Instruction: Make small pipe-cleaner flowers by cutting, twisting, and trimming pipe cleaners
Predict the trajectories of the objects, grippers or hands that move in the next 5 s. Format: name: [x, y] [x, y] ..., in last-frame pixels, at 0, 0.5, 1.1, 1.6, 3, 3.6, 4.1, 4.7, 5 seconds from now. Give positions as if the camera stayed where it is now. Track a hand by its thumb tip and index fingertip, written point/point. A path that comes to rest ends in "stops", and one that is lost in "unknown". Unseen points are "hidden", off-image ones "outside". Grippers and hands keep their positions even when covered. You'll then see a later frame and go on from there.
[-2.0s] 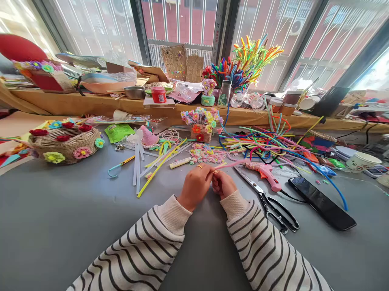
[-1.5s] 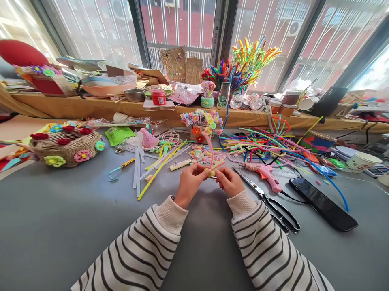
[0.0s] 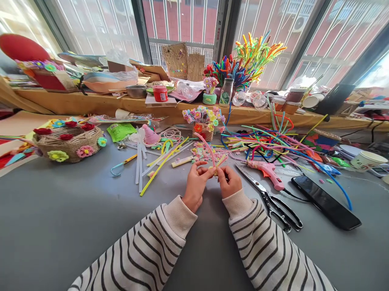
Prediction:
left hand: [214, 168]/[207, 164] [215, 169]/[206, 165] [221, 173]/[215, 169] [218, 175]/[213, 176] [214, 172]/[214, 173] [214, 172]/[213, 173] [214, 171]/[212, 172] [214, 175]/[211, 172] [214, 173]/[209, 168]
right hand: [218, 169]/[217, 177] [221, 168]/[218, 176] [226, 166]/[227, 170] [223, 169]/[223, 171] [222, 171]/[225, 170] [221, 173]/[216, 173] [221, 173]/[217, 171] [221, 169]/[220, 172] [223, 172]/[217, 171]

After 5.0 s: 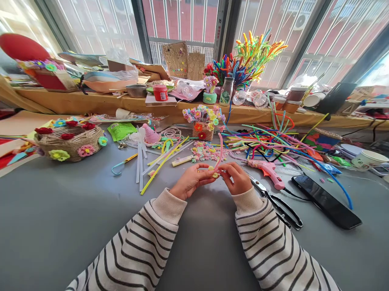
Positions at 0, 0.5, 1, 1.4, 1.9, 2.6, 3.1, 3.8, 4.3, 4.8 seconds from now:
pink and yellow pipe-cleaner flower: [217, 167] [217, 168] [225, 171] [217, 165] [218, 168] [218, 165] [219, 168] [219, 165] stops
left hand: [214, 172]/[209, 168] [216, 171]/[203, 165] [219, 174]/[217, 171] [213, 168]/[202, 163] [215, 171]/[204, 165] [214, 169]/[203, 165] [215, 171]/[205, 167] [213, 169]/[204, 165] [218, 171]/[217, 169] [219, 172]/[217, 172]
right hand: [223, 171]/[217, 170] [219, 173]/[218, 175] [222, 172]/[222, 175] [221, 172]/[217, 168] [219, 171]/[217, 172] [222, 168]/[220, 172] [219, 171]/[216, 174] [213, 172]/[218, 171] [218, 171]/[218, 177] [222, 170]/[219, 174]

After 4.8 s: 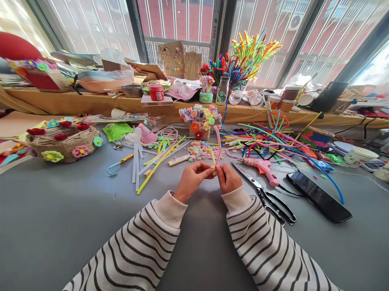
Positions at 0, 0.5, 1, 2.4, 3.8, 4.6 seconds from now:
pink and yellow pipe-cleaner flower: [216, 164] [219, 167] [220, 167] [212, 173] stops
right hand: [218, 169]/[215, 174] [226, 161]/[219, 166] [221, 166]/[220, 164] [217, 170]/[215, 170] [217, 169]/[221, 170] [216, 174]/[213, 173]

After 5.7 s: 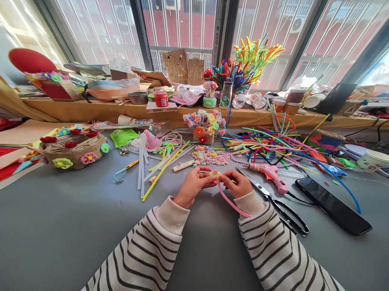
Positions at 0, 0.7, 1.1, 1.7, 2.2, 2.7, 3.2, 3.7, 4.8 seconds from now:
pink and yellow pipe-cleaner flower: [219, 181] [220, 189] [220, 184] [219, 181] [218, 183] [219, 182] [220, 180] stops
left hand: [218, 177]/[211, 172] [221, 185]/[213, 177] [217, 179]/[208, 174] [215, 178]/[207, 172] [216, 178]/[206, 172] [219, 178]/[208, 172] [218, 176]/[207, 171] stops

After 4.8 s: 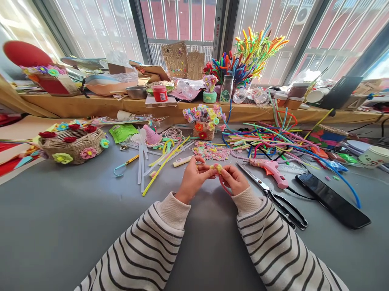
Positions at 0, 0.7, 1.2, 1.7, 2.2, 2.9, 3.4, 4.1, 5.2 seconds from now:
pink and yellow pipe-cleaner flower: [219, 172] [218, 171] [215, 173] [215, 174] [217, 176] [209, 173] [207, 168] [207, 162] [197, 154]
left hand: [217, 168]/[205, 163] [215, 166]/[213, 163] [214, 167]/[216, 171] [218, 171]/[217, 168] [218, 173]/[221, 172] [210, 163]/[207, 164] [206, 161]/[203, 162] [214, 168]/[213, 168] [202, 161]/[202, 162]
right hand: [222, 169]/[221, 174] [218, 172]/[219, 178] [214, 178]/[213, 182] [220, 170]/[218, 176] [220, 171]/[220, 180] [209, 183]/[212, 188] [210, 181]/[211, 191] [213, 175]/[211, 185] [228, 177]/[228, 173]

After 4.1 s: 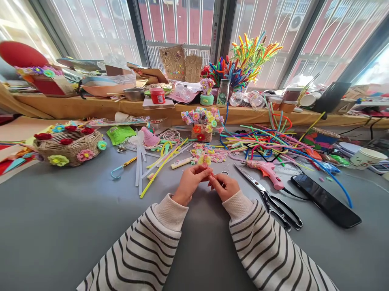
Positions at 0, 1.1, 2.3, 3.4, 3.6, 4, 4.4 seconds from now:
pink and yellow pipe-cleaner flower: [205, 164] [195, 156] [192, 177] [215, 194] [211, 192] [212, 189] [206, 189]
small silver scissors: [221, 173] [220, 177] [225, 181] [219, 177] [216, 179] [217, 177] [222, 173]
left hand: [212, 170]/[211, 171] [200, 163]/[200, 164] [209, 170]/[213, 164] [208, 167]/[207, 165] [204, 165]/[203, 161] [208, 167]/[209, 166] [212, 168]/[213, 172]
right hand: [211, 178]/[209, 187] [226, 179]/[226, 175] [229, 187]/[231, 187] [214, 179]/[213, 186] [210, 184]/[217, 194] [210, 182]/[216, 190] [219, 172]/[216, 186]

